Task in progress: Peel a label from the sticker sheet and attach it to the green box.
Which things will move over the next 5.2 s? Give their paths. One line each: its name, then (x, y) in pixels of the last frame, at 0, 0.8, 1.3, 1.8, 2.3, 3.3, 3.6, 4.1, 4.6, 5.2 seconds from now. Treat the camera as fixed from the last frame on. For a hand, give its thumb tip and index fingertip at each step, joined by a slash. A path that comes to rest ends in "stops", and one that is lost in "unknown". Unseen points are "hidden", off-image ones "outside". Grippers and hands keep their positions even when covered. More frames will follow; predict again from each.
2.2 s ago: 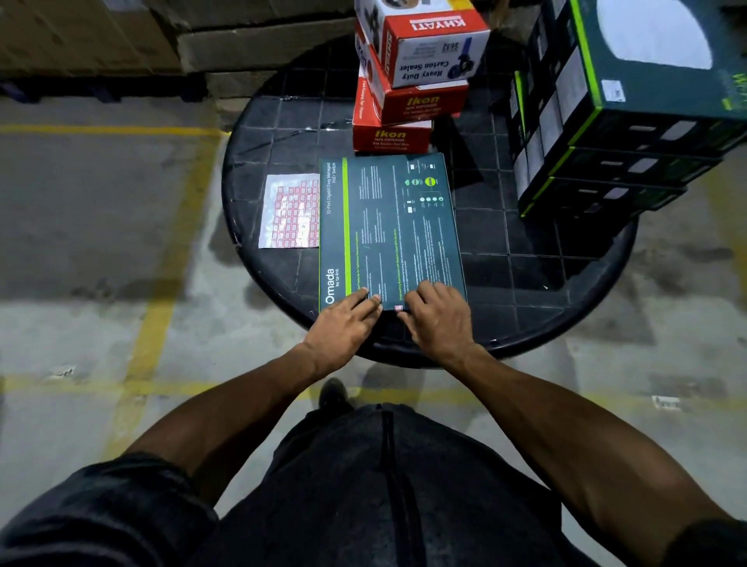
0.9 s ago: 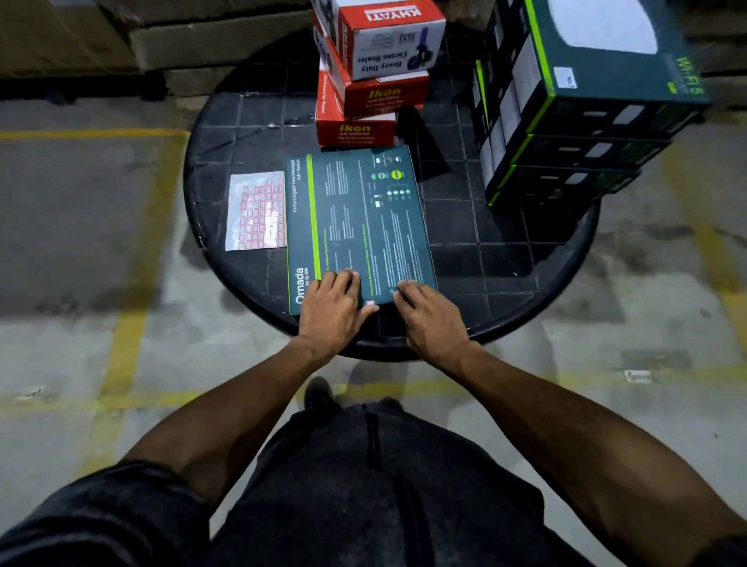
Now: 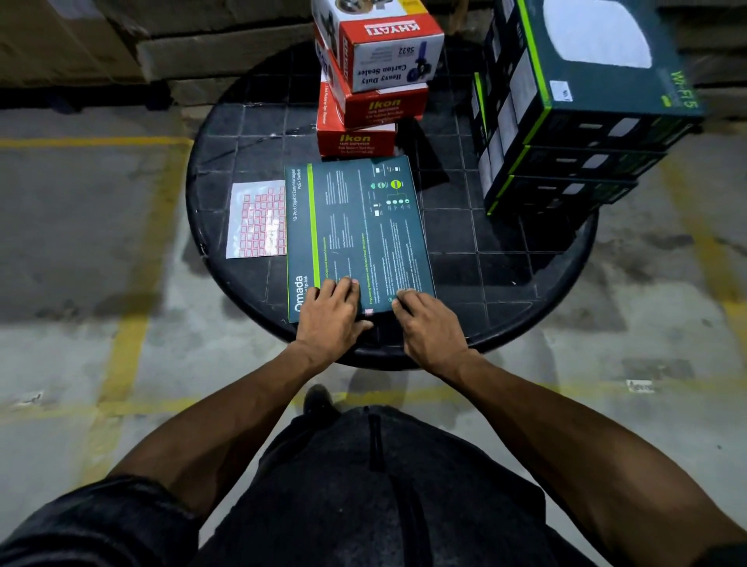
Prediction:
green Omada switch box: (357, 237) (357, 237) (357, 237) (357, 237) (357, 237) (357, 237) (357, 237) (357, 237) (358, 242) (359, 281)
left hand: (371, 317)/(349, 280) (371, 320)/(346, 284) (375, 316)/(354, 276) (369, 302)/(339, 263) (365, 300)/(343, 263) (368, 315)/(347, 269) (374, 310)/(346, 269) (348, 293)/(326, 265) (329, 271)/(292, 250) (311, 302)/(290, 280)
right hand: (412, 335)/(401, 306) (412, 335)/(402, 308) (413, 337)/(403, 307) (413, 336)/(403, 306) (413, 339)/(403, 307) (412, 339)/(403, 307) (410, 339)/(401, 307) (406, 305)/(404, 294) (390, 276)/(419, 238) (393, 298)/(413, 269)

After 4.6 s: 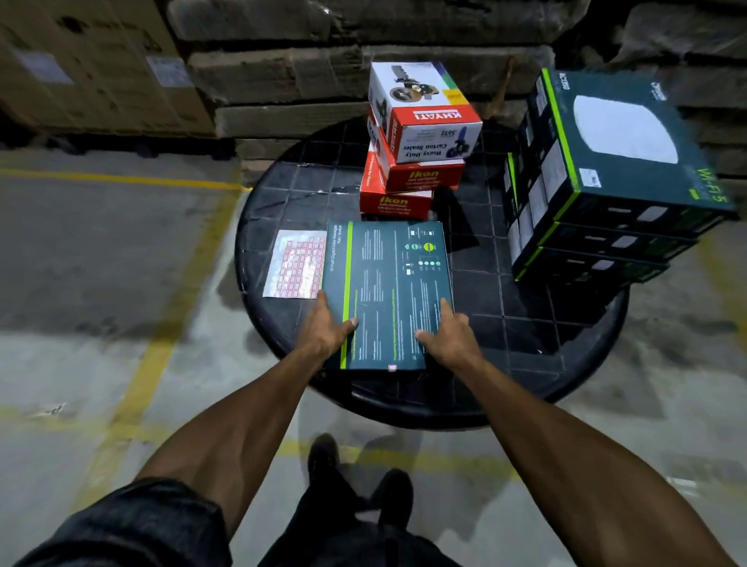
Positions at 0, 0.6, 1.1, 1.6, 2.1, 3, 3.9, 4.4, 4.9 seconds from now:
green Omada switch box: (388, 295) (385, 333) (385, 331) (391, 340) stops
sheet of red-and-white stickers: (295, 264) (295, 264) (295, 264) (295, 270) (288, 276) (289, 278) (312, 236) (335, 227) (330, 223)
small red-and-white label: hidden hidden hidden hidden hidden (298, 239) (376, 248) (377, 246) (405, 247)
left hand: (357, 320)/(325, 295) (337, 347)/(319, 324) (284, 280)/(282, 269) (285, 279)/(287, 264) (290, 274)/(289, 249) (292, 276)/(289, 249) (318, 227)/(313, 209) (343, 217)/(342, 198) (356, 264)/(350, 244)
right hand: (416, 331)/(446, 297) (417, 353)/(439, 326) (327, 266)/(334, 252) (308, 236)/(314, 237) (299, 255)/(302, 244) (298, 244)/(300, 245) (377, 246)/(378, 251) (378, 241)/(378, 250) (409, 242)/(410, 257)

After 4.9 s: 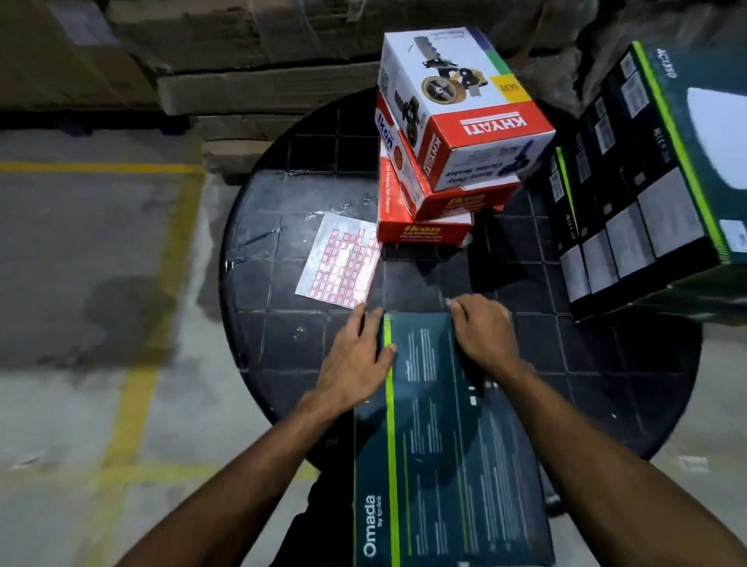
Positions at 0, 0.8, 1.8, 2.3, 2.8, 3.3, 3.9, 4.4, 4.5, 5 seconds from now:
green Omada switch box: (449, 433) (438, 464) stops
small red-and-white label: (449, 302) (459, 339) (452, 338) (448, 340) (447, 342) (449, 340) (450, 334) (448, 339) stops
left hand: (394, 341)/(380, 306) (429, 353)/(421, 341) (426, 335)/(419, 345) stops
right hand: (456, 299)/(456, 314) (464, 334)/(459, 338) (459, 339)/(453, 338) (453, 338)/(453, 345) (451, 349)/(448, 347) (453, 336)/(451, 344) (453, 328)/(453, 337) (453, 335)/(454, 344) (452, 337)/(454, 344) (447, 345)/(451, 345)

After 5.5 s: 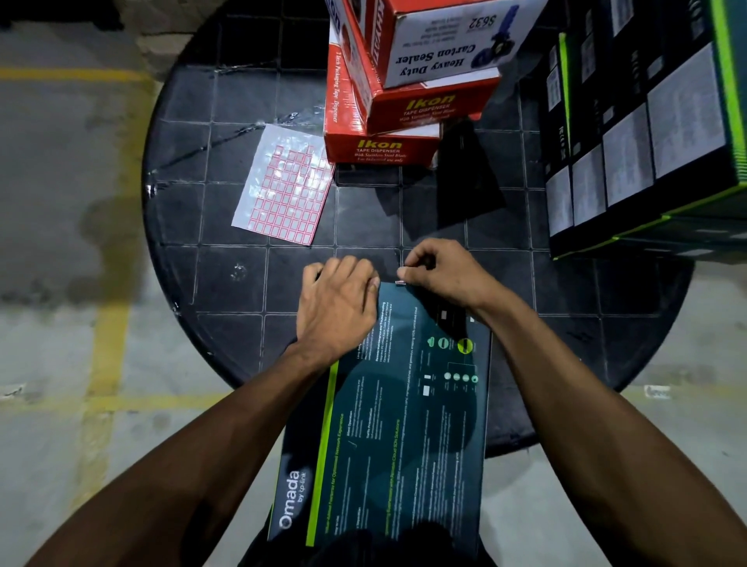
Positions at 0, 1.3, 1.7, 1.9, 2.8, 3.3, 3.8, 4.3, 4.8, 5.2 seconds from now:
left hand: (370, 276)/(365, 284) (370, 276)/(366, 285) (371, 276)/(367, 286) (372, 277)/(367, 287) (370, 278)/(367, 285) (370, 278)/(367, 285) (372, 277)/(376, 265) (382, 311)/(395, 282) (388, 299)/(397, 287) (391, 299)/(404, 285)
right hand: (395, 272)/(405, 271) (393, 282)/(396, 255) (397, 288)/(393, 262) (404, 300)/(397, 271) (402, 294)/(392, 274) (400, 293)/(390, 277) (436, 326)/(447, 281) (447, 340)/(447, 288) stops

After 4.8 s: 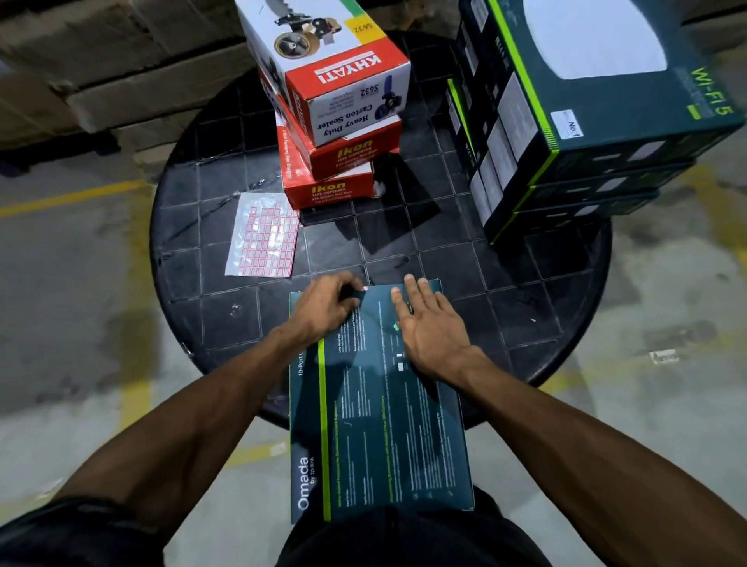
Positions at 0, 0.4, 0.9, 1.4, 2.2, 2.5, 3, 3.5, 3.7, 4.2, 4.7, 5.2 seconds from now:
green Omada switch box: (376, 392) (377, 394) (377, 393) (377, 394) (374, 396) (375, 397) (373, 387) (363, 290) stops
left hand: (356, 301)/(361, 289) (358, 300)/(368, 288) (358, 301)/(359, 301) (357, 302)/(365, 296) (343, 311)/(364, 273) (351, 327)/(355, 292) (336, 375)/(302, 334) (326, 299)/(302, 268) (337, 336)/(317, 301) (391, 383)/(336, 334) (392, 382)/(340, 334) (357, 384)/(340, 330)
right hand: (408, 317)/(400, 280) (404, 316)/(399, 280) (405, 318)/(399, 281) (404, 317)/(399, 281) (403, 323)/(397, 282) (403, 325)/(398, 283) (402, 343)/(432, 300) (398, 279)/(412, 241) (409, 307)/(417, 271) (395, 352)/(383, 316) (393, 357)/(384, 318) (371, 377)/(385, 328)

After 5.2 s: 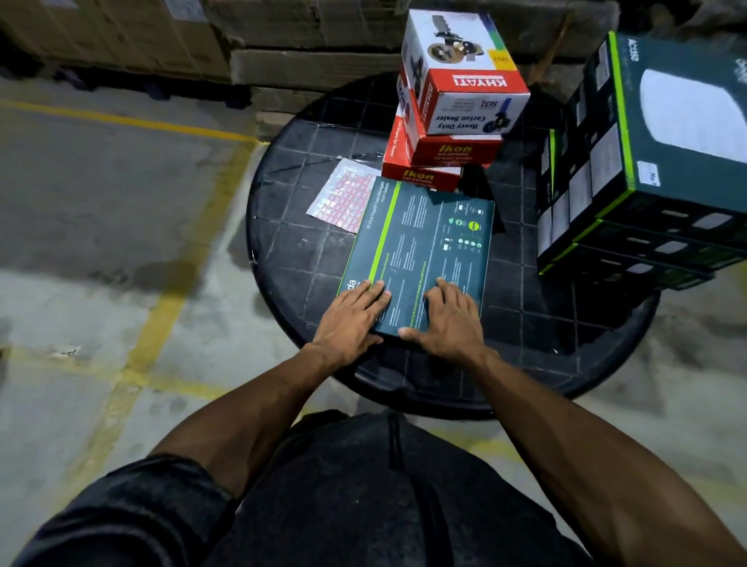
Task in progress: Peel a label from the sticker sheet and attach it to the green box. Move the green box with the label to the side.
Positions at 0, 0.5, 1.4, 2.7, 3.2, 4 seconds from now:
green Omada switch box: (418, 257) (418, 257) (420, 249) (425, 240) (423, 240) (403, 305)
left hand: (383, 335)/(388, 283) (382, 335)/(387, 285) (363, 298)/(344, 256) (375, 219)/(325, 162) (373, 233)/(337, 188) (361, 315)/(355, 274)
right hand: (399, 331)/(425, 298) (401, 325)/(426, 296) (450, 303)/(488, 286) (463, 241)/(563, 223) (459, 253)/(534, 234) (429, 337)/(460, 307)

